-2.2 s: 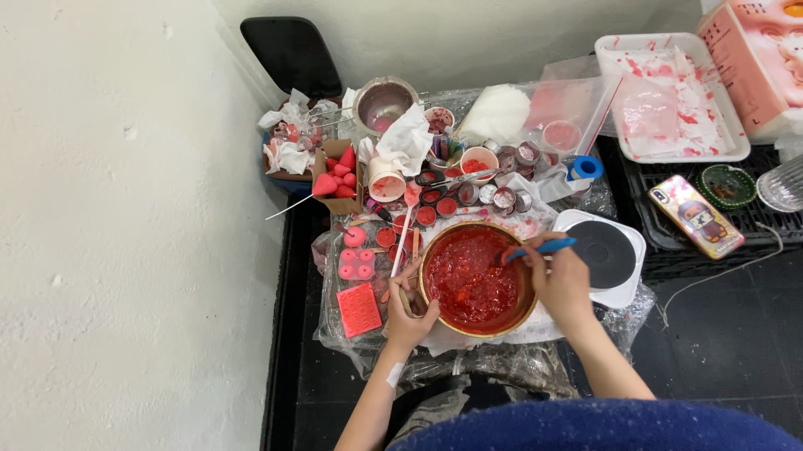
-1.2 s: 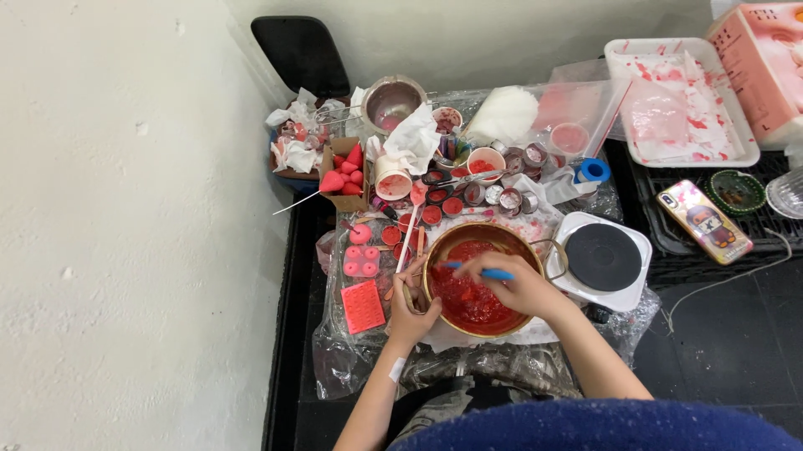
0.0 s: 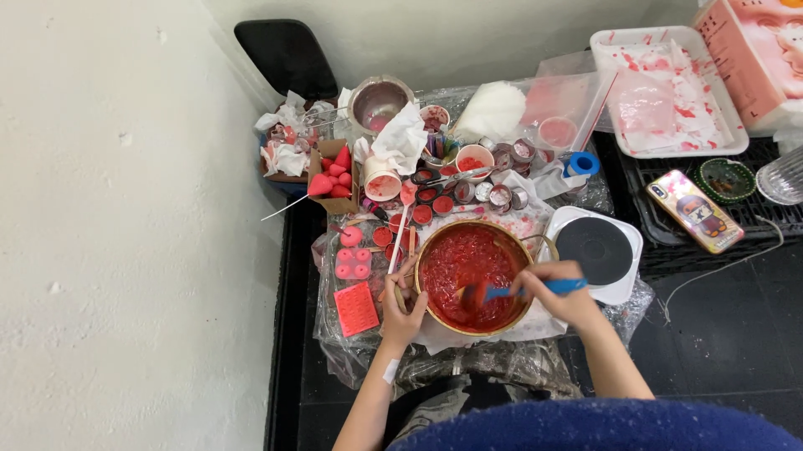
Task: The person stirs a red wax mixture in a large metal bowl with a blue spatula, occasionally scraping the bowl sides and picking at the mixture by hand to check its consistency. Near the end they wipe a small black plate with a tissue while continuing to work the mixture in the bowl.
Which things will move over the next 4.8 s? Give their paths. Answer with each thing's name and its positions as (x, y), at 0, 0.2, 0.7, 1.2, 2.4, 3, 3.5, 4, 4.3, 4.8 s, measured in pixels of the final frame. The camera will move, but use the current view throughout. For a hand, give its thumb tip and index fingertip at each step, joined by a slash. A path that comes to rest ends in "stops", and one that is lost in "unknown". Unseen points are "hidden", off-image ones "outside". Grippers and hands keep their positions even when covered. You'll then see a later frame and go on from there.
blue spatula: (522, 291) (539, 253) (519, 253) (523, 267) (587, 252) (596, 248) (589, 250) (577, 253) (549, 257) (539, 254)
left hand: (425, 292)/(404, 288) (425, 292)/(406, 289) (427, 294)/(408, 290) (428, 289)/(407, 283) (426, 286)/(411, 270) (429, 271)/(421, 266) (476, 270)/(464, 261) (454, 268)/(450, 265) (437, 270)/(434, 268) (420, 264)/(415, 260)
right hand: (522, 279)/(517, 291) (535, 255)/(534, 247) (516, 268)/(517, 254) (521, 280)/(514, 270) (614, 260)/(609, 262) (638, 249)/(627, 250) (631, 252)/(620, 255) (601, 254)/(595, 254) (560, 258)/(555, 258) (553, 251)/(570, 237)

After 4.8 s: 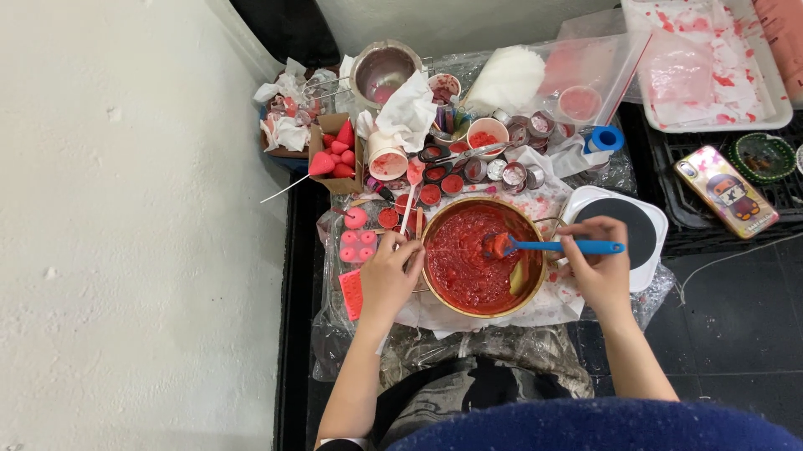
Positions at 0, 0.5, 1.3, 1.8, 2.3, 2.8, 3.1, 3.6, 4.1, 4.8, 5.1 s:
blue spatula: (552, 247) (553, 259) (555, 272) stops
left hand: (424, 252)/(419, 248) (415, 246)/(411, 243) (446, 238)/(445, 231) (451, 243)/(449, 234) (454, 241)/(451, 235) (443, 230)/(443, 223) (427, 222)/(424, 217) (409, 220)/(404, 214) (401, 218)/(396, 212) (342, 225)/(338, 222) (317, 245)/(303, 254)
right hand: (566, 239)/(586, 225) (587, 254)/(610, 247) (468, 246)/(469, 233) (458, 248)/(463, 237) (461, 248)/(464, 234) (465, 250)/(467, 240) (470, 247)/(473, 239) (496, 243)/(491, 234) (501, 241)/(503, 235) (460, 254)/(475, 249) (449, 251)/(449, 247)

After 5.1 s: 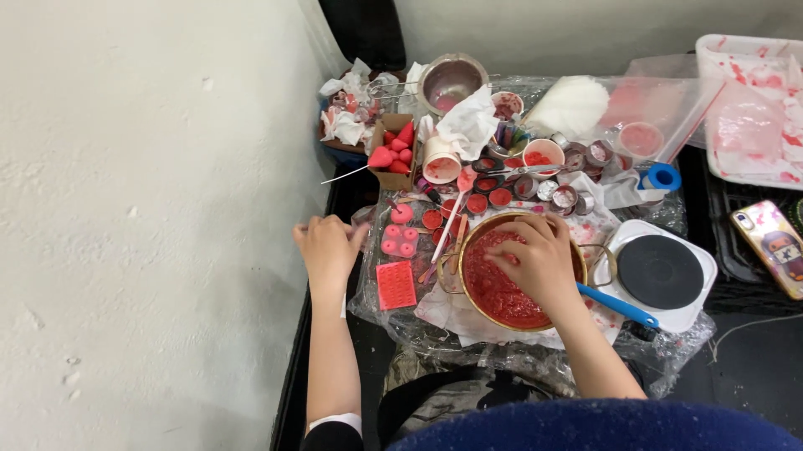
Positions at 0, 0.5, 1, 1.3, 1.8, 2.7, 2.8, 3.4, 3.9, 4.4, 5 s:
blue spatula: (587, 291) (587, 291) (587, 291) (587, 291) (587, 288) (569, 281) (541, 286) (528, 322) stops
left hand: (365, 229)/(349, 235) (364, 222)/(355, 241) (417, 238)/(411, 220) (441, 250)/(433, 217) (447, 246)/(447, 244) (447, 250)/(450, 243) (449, 247)/(450, 240) (467, 245)/(465, 239) (412, 248)/(409, 239) (293, 260)/(291, 251) (364, 233)/(343, 205)
right hand: (494, 255)/(495, 250) (525, 251)/(500, 213) (545, 261)/(554, 255) (574, 273)/(582, 249) (607, 309)/(611, 291) (595, 276)/(586, 284) (541, 308)/(549, 302) (481, 254)/(482, 233) (450, 228)/(445, 223) (336, 236)/(324, 214) (405, 161)/(359, 186)

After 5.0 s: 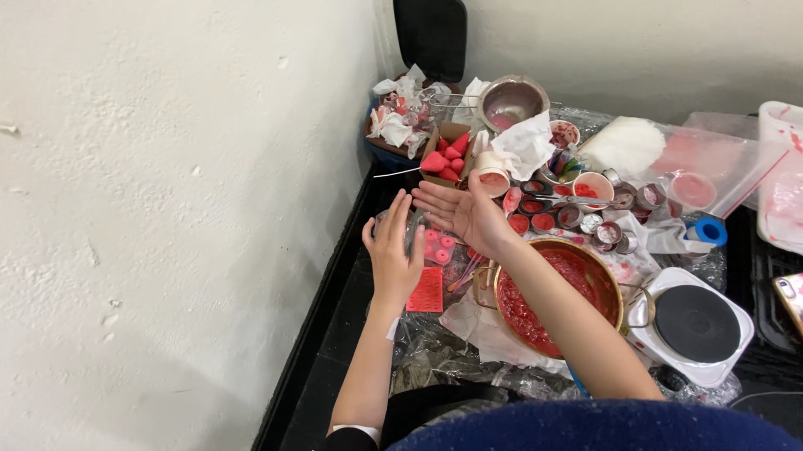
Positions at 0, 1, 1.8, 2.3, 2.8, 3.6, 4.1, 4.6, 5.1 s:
blue spatula: (575, 376) (581, 332) (633, 310) (668, 325) (640, 330) (636, 309) (674, 315) (650, 320) (664, 302)
left hand: (421, 229)/(408, 197) (500, 278)/(504, 256) (493, 286)/(501, 262) (490, 286)/(498, 264) (487, 285)/(496, 260) (490, 283)/(495, 257) (486, 281)/(493, 256) (491, 283)/(498, 260) (488, 286)/(497, 263)
right hand: (476, 167)/(421, 183) (596, 373)/(562, 354) (616, 324)/(602, 335) (676, 323)/(638, 337) (631, 328)/(617, 344) (601, 311)/(596, 322) (671, 299)/(640, 321) (635, 305)/(623, 330) (653, 303)/(630, 314)

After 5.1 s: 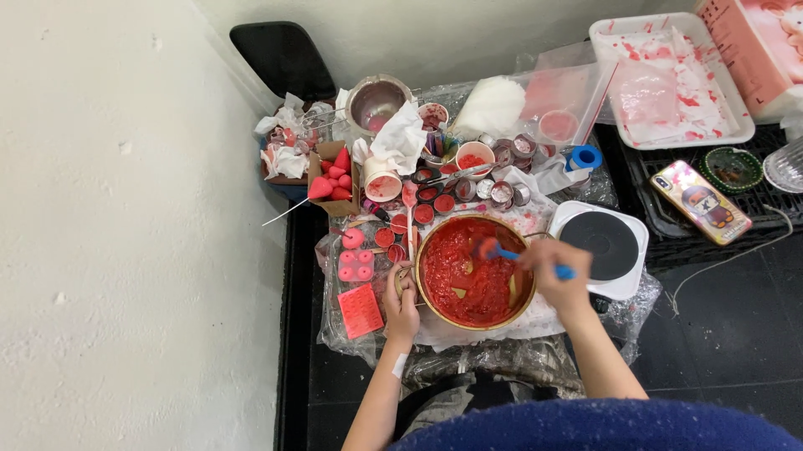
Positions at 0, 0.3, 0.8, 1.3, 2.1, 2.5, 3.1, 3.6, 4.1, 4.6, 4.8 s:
blue spatula: (523, 259) (529, 263) (513, 281) (532, 237) (505, 260) (497, 266) (524, 296) (467, 289) (521, 266) (518, 292) (519, 284)
left hand: (408, 288)/(409, 263) (408, 286)/(408, 263) (409, 288)/(408, 264) (410, 290)/(412, 266) (410, 292)/(411, 266) (414, 289)/(413, 263) (423, 283)/(414, 265) (422, 291)/(423, 284) (422, 285)/(411, 266) stops
right hand: (541, 249)/(528, 266) (545, 251)/(532, 265) (524, 264)/(521, 283) (525, 236)/(534, 230) (522, 255)/(512, 252) (514, 278)/(505, 273) (522, 282)/(524, 292) (469, 270)/(471, 288) (531, 264)/(523, 265) (522, 284)/(520, 293) (524, 281)/(527, 294)

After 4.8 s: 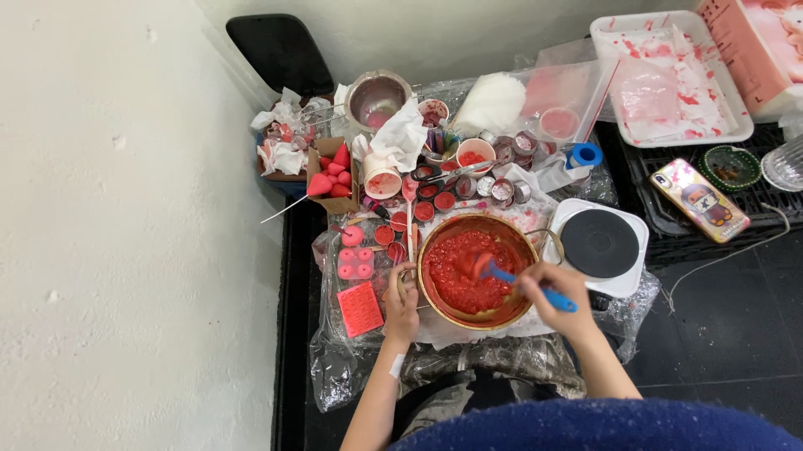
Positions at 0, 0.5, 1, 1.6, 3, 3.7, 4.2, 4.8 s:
blue spatula: (519, 283) (546, 297) (526, 300) stops
left hand: (414, 284)/(411, 265) (402, 275)/(400, 271) (405, 270)/(390, 268) (397, 250)/(386, 249) (439, 222)/(439, 224) (439, 228)/(441, 224) (469, 230)/(455, 213) (450, 238)/(452, 234)
right hand: (524, 280)/(527, 293) (562, 271)/(550, 294) (539, 288)/(531, 298) (542, 289)/(533, 298) (541, 290)/(541, 305) stops

